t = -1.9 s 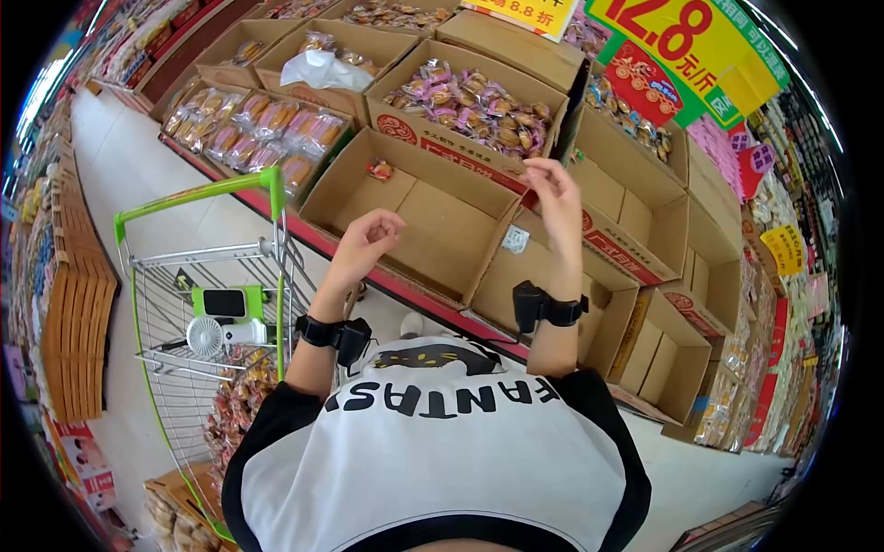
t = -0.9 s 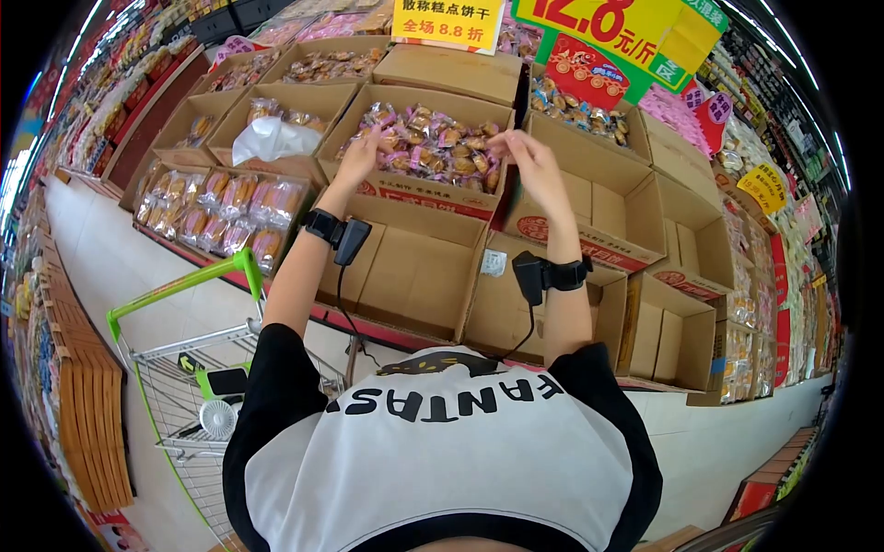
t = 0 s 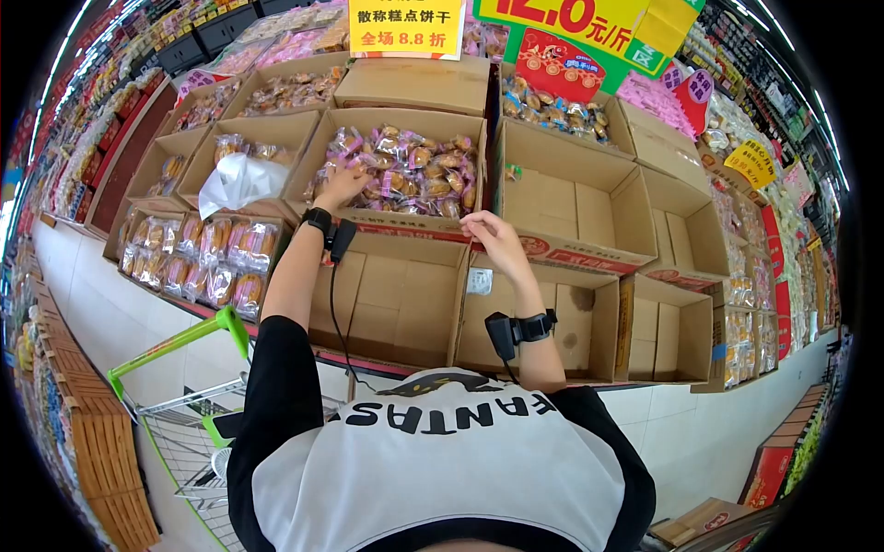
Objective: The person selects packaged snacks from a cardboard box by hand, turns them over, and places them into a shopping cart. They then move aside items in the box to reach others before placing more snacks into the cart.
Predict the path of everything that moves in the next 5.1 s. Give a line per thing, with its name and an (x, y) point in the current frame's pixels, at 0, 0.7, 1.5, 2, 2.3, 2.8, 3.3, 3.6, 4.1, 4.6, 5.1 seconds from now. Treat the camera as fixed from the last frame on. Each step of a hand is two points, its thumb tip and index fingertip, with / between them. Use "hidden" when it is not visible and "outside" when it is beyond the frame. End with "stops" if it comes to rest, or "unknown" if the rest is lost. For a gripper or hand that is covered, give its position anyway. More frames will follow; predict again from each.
pink-wrapped pastry: (351, 171) (448, 200) (475, 218) (492, 221) (493, 220) (467, 226) (433, 257) (419, 276) (370, 322) (313, 415) (318, 498)
pink-wrapped pastry: hidden hidden hidden hidden (397, 176) (419, 172) (424, 233) (416, 253) (367, 301) (302, 405) (305, 495)
left hand: (369, 179)/(365, 175) (440, 233)/(453, 216) (401, 174)/(397, 178) (407, 174)/(403, 179) (404, 182)/(409, 179) (411, 189)/(418, 178) (405, 257)/(413, 241) (400, 284)/(406, 272) (356, 333)/(356, 322) (308, 424)/(282, 400) (301, 509)/(294, 495)
right hand: (470, 220)/(464, 219) (463, 209)/(461, 198) (484, 219)/(487, 205) (500, 214)/(502, 204) (496, 217)/(500, 205) (469, 230)/(470, 211) (446, 241)/(440, 233) (430, 255)/(420, 248) (393, 285)/(371, 285) (311, 413)/(292, 387) (304, 497)/(297, 483)

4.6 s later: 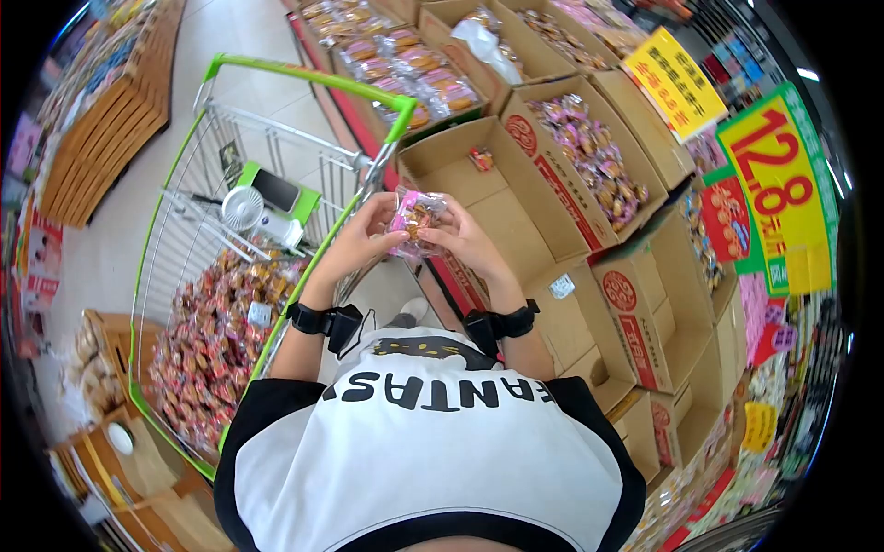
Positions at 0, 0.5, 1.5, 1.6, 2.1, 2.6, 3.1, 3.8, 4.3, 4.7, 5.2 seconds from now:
pink-wrapped pastry: (416, 232) (309, 304) hidden hidden hidden hidden hidden hidden hidden hidden hidden
pink-wrapped pastry: (418, 215) (302, 290) hidden hidden hidden hidden hidden hidden hidden hidden hidden
left hand: (407, 233)/(403, 196) (284, 298)/(289, 282) (220, 285)/(224, 275) (225, 288)/(228, 279) (219, 280)/(226, 272) (235, 256)/(243, 243) (359, 203)/(370, 199) (515, 219)/(513, 216) (539, 227)/(538, 224) (556, 202)/(553, 200) (609, 170)/(614, 167)
right hand: (423, 228)/(423, 197) (305, 290)/(303, 275) (280, 271)/(268, 267) (298, 263)/(285, 266) (355, 225)/(339, 228) (381, 208)/(365, 210) (475, 190)/(459, 183) (659, 266)/(655, 254) (729, 351)/(736, 345) (771, 367)/(780, 358) (745, 273)/(744, 261)

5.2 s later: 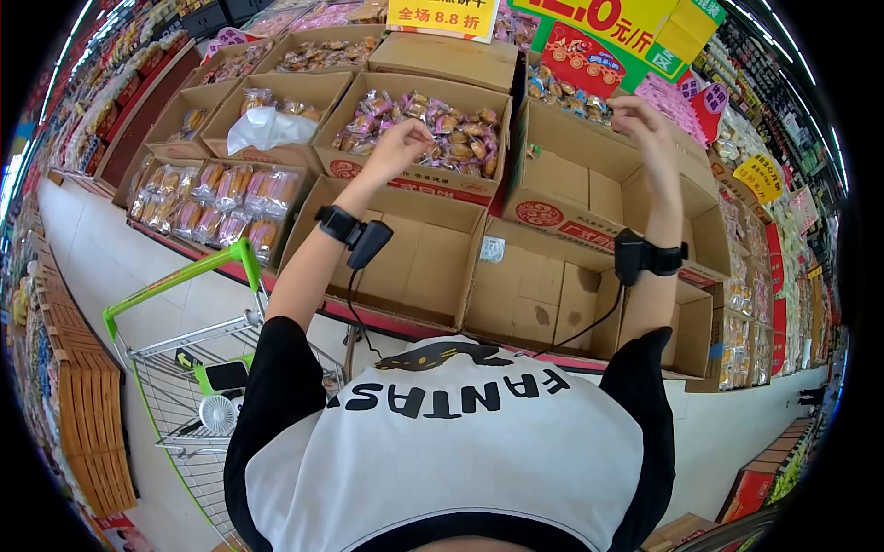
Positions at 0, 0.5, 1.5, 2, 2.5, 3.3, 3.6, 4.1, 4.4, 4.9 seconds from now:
left hand: (428, 142)/(429, 136) (453, 151)/(450, 144) (445, 159)/(446, 154) (445, 154)/(451, 154) (446, 153)/(450, 152) (446, 151)/(451, 149) (447, 149)/(453, 148) (442, 141)/(445, 133) (435, 137)/(434, 129) (421, 131)/(419, 126)
right hand: (624, 111)/(614, 101) (482, 133)/(483, 134) (489, 157)/(491, 153) (490, 152)/(491, 151) (488, 151)/(487, 146) (489, 154)/(487, 149) (487, 154)/(485, 149) (486, 153)/(482, 146) (485, 149)/(482, 142) (486, 136)/(485, 132)

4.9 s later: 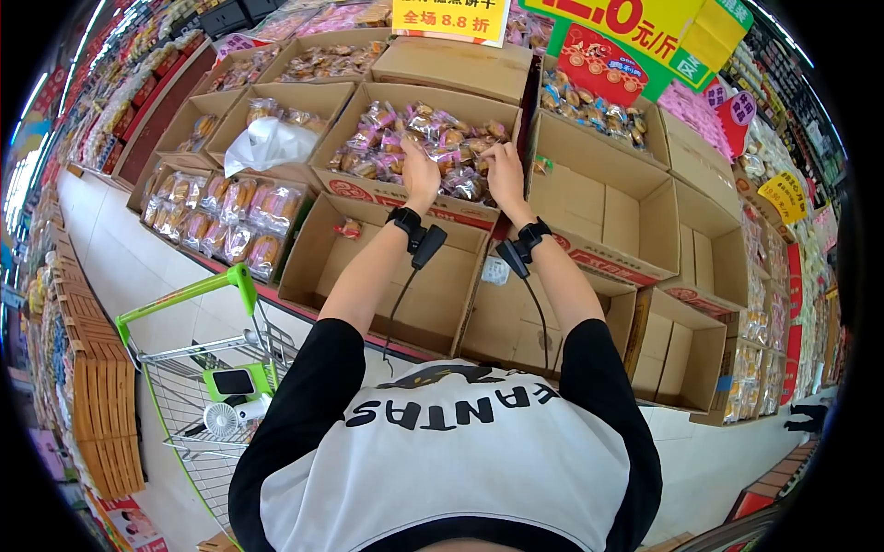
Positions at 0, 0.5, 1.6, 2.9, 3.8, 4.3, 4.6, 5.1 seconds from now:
pink-wrapped pastry: hidden (446, 153) (340, 296) (293, 348) (279, 411) (286, 488) (298, 497) (266, 479)
left hand: (419, 150)/(417, 145) (410, 144)/(408, 143) (305, 294)/(309, 291) (295, 364)/(284, 345) (281, 415)/(275, 414) (281, 493)/(272, 487) (287, 506)/(281, 499) (261, 499)/(260, 482)
right hand: (489, 156)/(488, 152) (502, 146)/(505, 133) (370, 291)/(363, 292) (304, 361)/(303, 358) (304, 432)/(297, 433) (283, 473)/(269, 471) (309, 489)/(292, 472) (271, 485)/(253, 467)

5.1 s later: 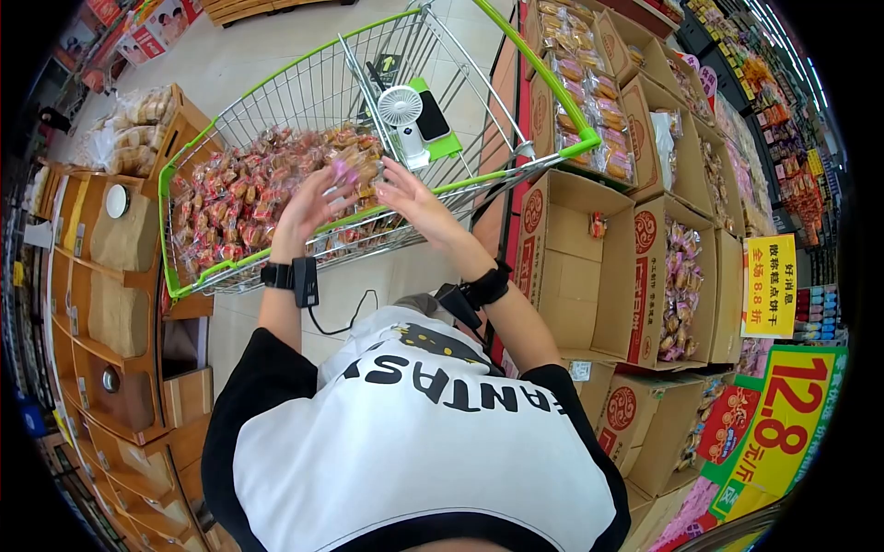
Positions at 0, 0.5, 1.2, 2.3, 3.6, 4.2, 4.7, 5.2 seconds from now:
left hand: (325, 164)/(342, 162) (348, 169)/(355, 172) (508, 173)/(516, 179) (666, 305)/(662, 313) (657, 302)/(669, 312) (654, 307)/(667, 316) (655, 309)/(665, 315) (656, 306)/(662, 305)
right hand: (382, 187)/(386, 158) (468, 205)/(454, 194) (563, 224)/(554, 212) (702, 384)/(704, 373) (660, 327)/(663, 327) (657, 326)/(662, 321) (659, 325)/(663, 325) (661, 329)/(664, 334)

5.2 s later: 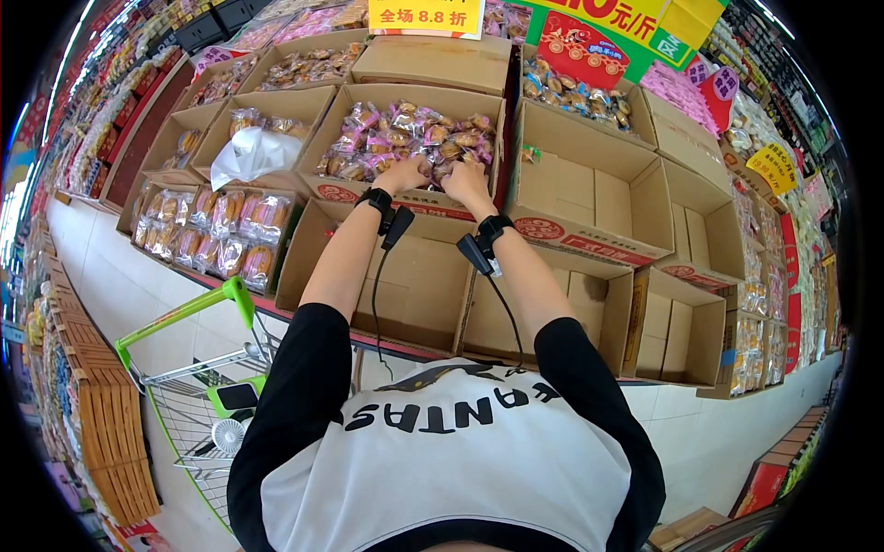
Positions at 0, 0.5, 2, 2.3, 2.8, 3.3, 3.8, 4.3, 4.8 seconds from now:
pink-wrapped pastry: hidden (428, 153) (425, 157) (423, 153) (413, 149) (327, 227) (257, 353) (252, 452) (296, 501)
left hand: (421, 179)/(422, 169) (402, 152)/(402, 135) (409, 162)/(421, 149) (407, 157)/(417, 144) (415, 146)/(407, 138) (316, 226)/(313, 214) (250, 358)/(247, 345) (252, 458)/(261, 463) (293, 507)/(306, 507)
right hand: (447, 178)/(454, 170) (454, 177)/(460, 169) (439, 171)/(435, 156) (432, 173)/(431, 155) (425, 176)/(424, 157) (338, 240)/(339, 203) (262, 367)/(247, 326) (261, 471)/(234, 432) (312, 523)/(273, 486)

